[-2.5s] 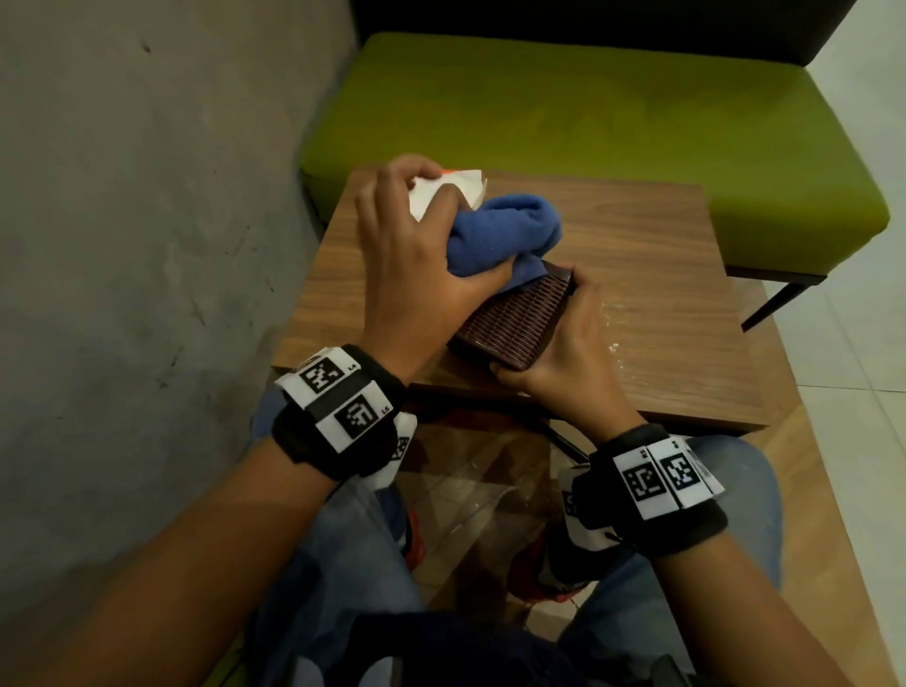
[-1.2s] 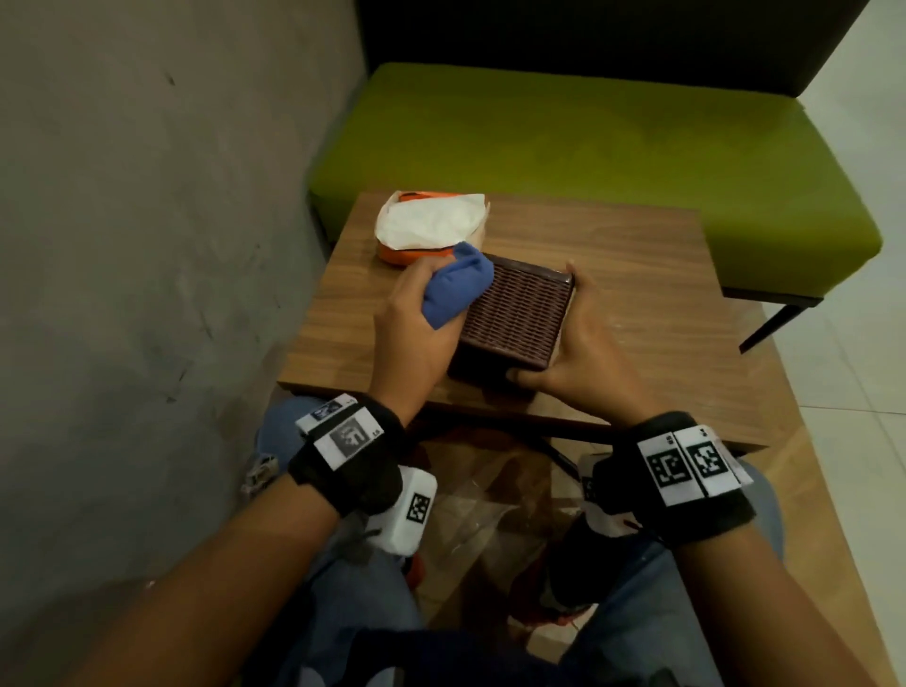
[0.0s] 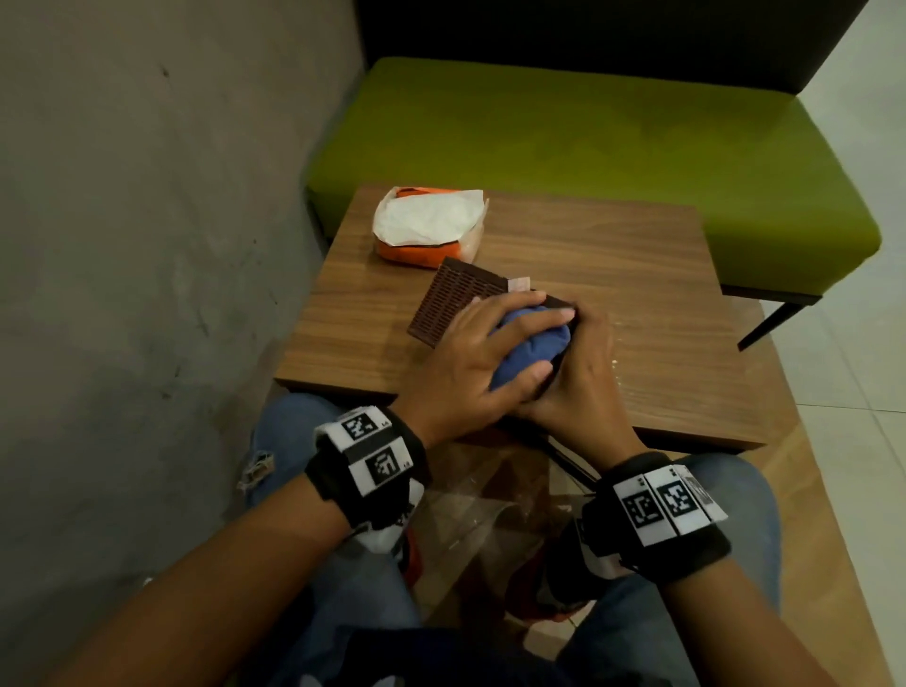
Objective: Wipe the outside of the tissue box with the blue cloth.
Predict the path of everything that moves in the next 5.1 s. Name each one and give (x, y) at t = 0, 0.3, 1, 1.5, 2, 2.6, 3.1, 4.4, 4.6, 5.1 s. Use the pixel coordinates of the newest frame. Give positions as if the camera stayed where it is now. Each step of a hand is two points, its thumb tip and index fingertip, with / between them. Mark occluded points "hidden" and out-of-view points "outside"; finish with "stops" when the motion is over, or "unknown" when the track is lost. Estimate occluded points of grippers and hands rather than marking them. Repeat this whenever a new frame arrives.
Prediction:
brown woven tissue box: (484, 319) (489, 326) (496, 331) (500, 328) (497, 330) (506, 337) (498, 336) (493, 314) (506, 323) (499, 320)
blue cloth: (531, 344) (517, 300) (519, 299) (514, 358) (490, 356) (493, 274) (459, 314) (471, 261) (514, 250) (531, 301)
left hand: (550, 363)/(563, 313) (537, 300)/(533, 269) (532, 294)/(532, 276) (516, 366)/(531, 338) (495, 366)/(503, 330) (505, 272)/(501, 246) (473, 327)/(473, 285) (497, 256)/(491, 234) (539, 256)/(532, 226) (542, 315)/(551, 272)
right hand: (491, 386)/(559, 298) (489, 385)/(552, 302) (492, 400)/(560, 328) (506, 394)/(563, 308) (504, 401)/(559, 310) (503, 403)/(556, 308) (500, 401)/(551, 307) (458, 353)/(517, 258) (474, 374)/(547, 282) (488, 366)/(544, 303)

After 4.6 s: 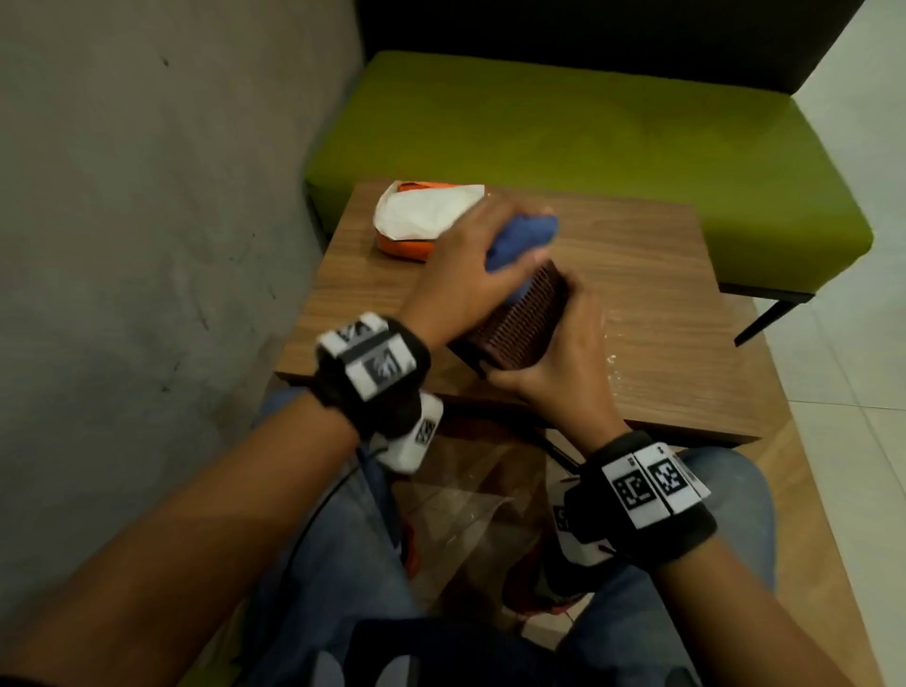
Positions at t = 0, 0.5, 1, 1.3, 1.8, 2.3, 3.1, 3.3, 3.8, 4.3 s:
brown woven tissue box: (510, 317) (502, 315) (501, 298) (516, 304) (524, 300) (543, 278) (543, 282) (569, 284) (561, 307) (533, 300)
blue cloth: (520, 245) (536, 296) (528, 353) (439, 286) (430, 266) (426, 281) (554, 333) (492, 303) (453, 248) (411, 366)
left hand: (545, 250)/(537, 221) (546, 309)/(555, 267) (539, 372)/(552, 322) (446, 265)/(427, 251) (439, 242)/(421, 227) (411, 253)/(415, 251) (552, 364)/(586, 330) (498, 340)/(505, 295) (448, 199)/(470, 205) (438, 263)/(485, 320)
right hand: (479, 368)/(550, 277) (491, 360)/(547, 298) (506, 365)/(570, 297) (499, 372)/(571, 301) (478, 370)/(575, 309) (514, 349)/(608, 290) (578, 313)/(535, 311) (591, 310)/(582, 300) (552, 399)/(617, 296) (532, 373)/(567, 288)

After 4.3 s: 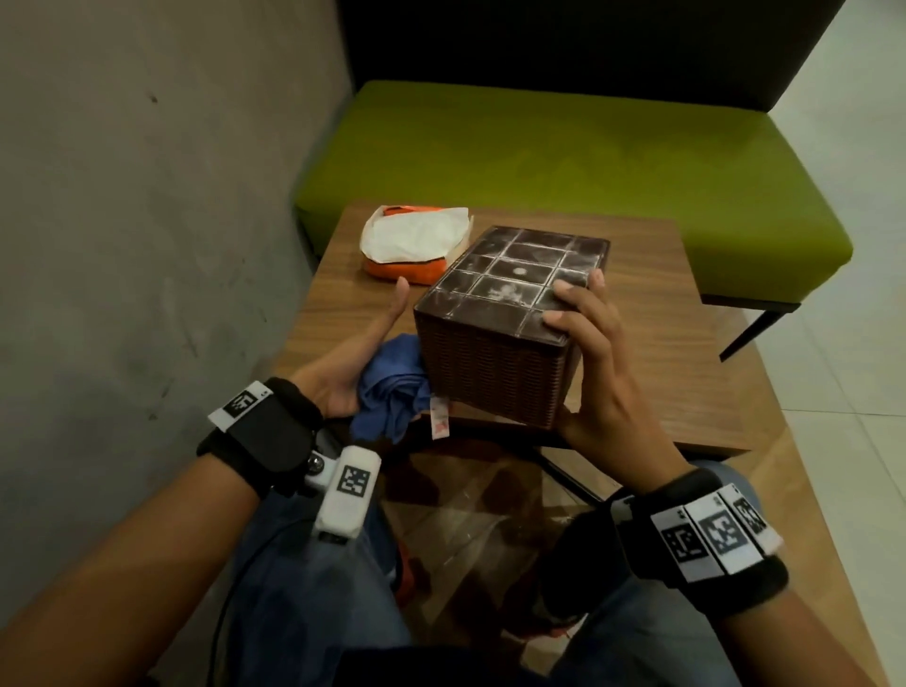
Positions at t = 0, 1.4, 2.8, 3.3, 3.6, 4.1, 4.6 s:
brown woven tissue box: (510, 320) (530, 301) (522, 310) (524, 325) (528, 331) (527, 337) (515, 319)
blue cloth: (392, 388) (389, 355) (505, 371) (477, 347) (483, 354) (478, 364) (516, 365)
left hand: (416, 286)/(466, 340) (393, 325)/(389, 324) (494, 411)/(519, 363) (481, 375)/(493, 345) (491, 385)/(501, 357) (478, 386)/(493, 368) (524, 391)/(528, 351)
right hand: (512, 392)/(541, 308) (560, 341)/(583, 325) (549, 319)/(566, 325) (548, 339)/(583, 340) (546, 340)/(584, 345) (539, 351)/(582, 351) (541, 328)/(566, 341)

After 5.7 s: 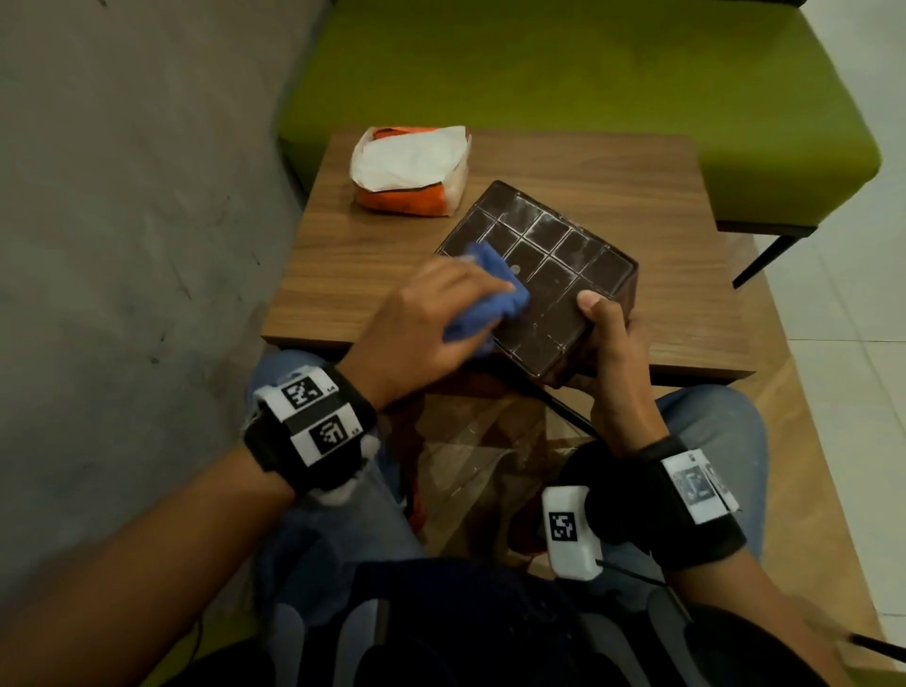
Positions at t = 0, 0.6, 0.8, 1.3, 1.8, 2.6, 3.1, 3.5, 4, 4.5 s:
brown woven tissue box: (537, 279) (540, 258) (528, 218) (582, 231) (591, 215) (585, 228) (572, 242) (574, 245) (577, 241) (567, 233)
blue cloth: (486, 295) (414, 317) (423, 318) (449, 333) (484, 265) (529, 318) (507, 224) (519, 270) (478, 249) (546, 312)
left hand: (492, 319)/(500, 284) (465, 293)/(461, 284) (446, 276)/(453, 279) (491, 304)/(476, 294) (509, 283)/(513, 248) (536, 348)/(549, 296) (525, 234)/(526, 180) (528, 289)/(539, 232) (489, 265)/(505, 228) (542, 334)/(565, 276)
right hand: (581, 291)/(587, 291) (622, 222)/(576, 231) (650, 222)/(601, 219) (580, 262)/(588, 267) (596, 244)/(617, 245) (611, 249)/(608, 259) (585, 268)/(598, 269) (587, 272)/(597, 267) (593, 274)/(608, 266) (588, 266)/(598, 269)

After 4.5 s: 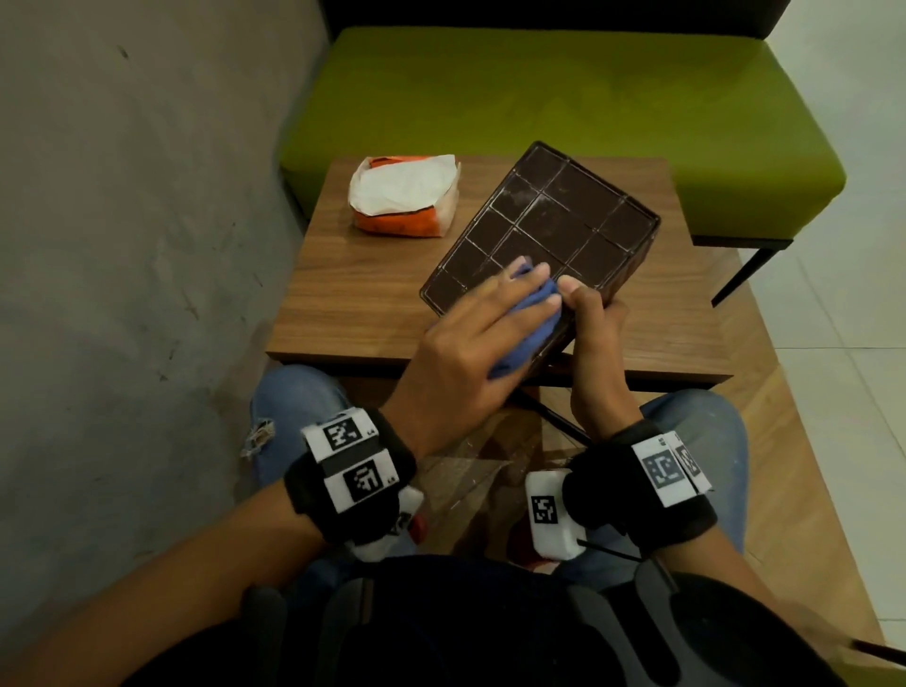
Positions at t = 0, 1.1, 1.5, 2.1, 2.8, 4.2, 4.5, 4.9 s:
brown woven tissue box: (544, 249) (524, 302) (510, 242) (525, 269) (539, 268) (542, 252) (548, 253) (532, 265)
blue cloth: (527, 320) (418, 392) (465, 376) (395, 239) (456, 304) (528, 351) (487, 307) (492, 312)
left hand: (524, 341)/(542, 287) (492, 341)/(491, 301) (496, 300)/(499, 290) (409, 218)/(387, 180) (467, 329)/(476, 284) (543, 379)/(558, 335) (496, 311)/(507, 275) (502, 313)/(513, 277)
right hand: (560, 277)/(576, 282) (571, 281)/(558, 280) (525, 315)/(548, 276) (554, 284)/(567, 286) (569, 285)/(640, 261) (569, 272)/(652, 262) (572, 272)/(668, 252) (550, 280)/(651, 252)

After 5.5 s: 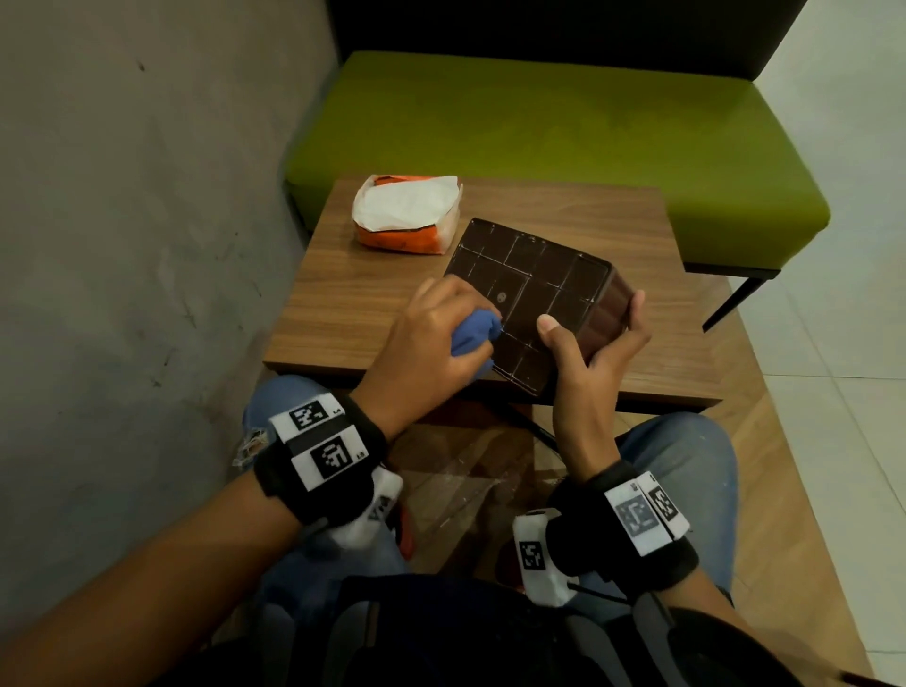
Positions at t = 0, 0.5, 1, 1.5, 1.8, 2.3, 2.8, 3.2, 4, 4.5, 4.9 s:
brown woven tissue box: (532, 303) (531, 302) (538, 299) (529, 303) (531, 299) (508, 326) (499, 335) (535, 297) (513, 281) (514, 334) (533, 346)
blue cloth: (474, 337) (421, 309) (458, 325) (463, 342) (425, 304) (448, 259) (455, 260) (430, 297) (549, 340) (419, 280) (425, 358)
left hand: (487, 337)/(494, 321) (430, 301)/(431, 289) (464, 324)/(477, 307) (472, 335)/(474, 323) (430, 289)/(436, 285) (467, 249)/(461, 211) (477, 244)/(475, 223) (428, 255)/(423, 257) (559, 374)/(568, 310) (452, 247)/(435, 220) (457, 336)/(455, 316)
right hand: (547, 316)/(640, 290) (550, 315)/(648, 286) (556, 312)/(645, 291) (539, 315)/(633, 293) (548, 315)/(642, 291) (537, 341)/(606, 293) (521, 344)/(600, 281) (553, 319)/(649, 270) (550, 318)/(579, 311) (571, 332)/(559, 314) (606, 271)/(589, 280)

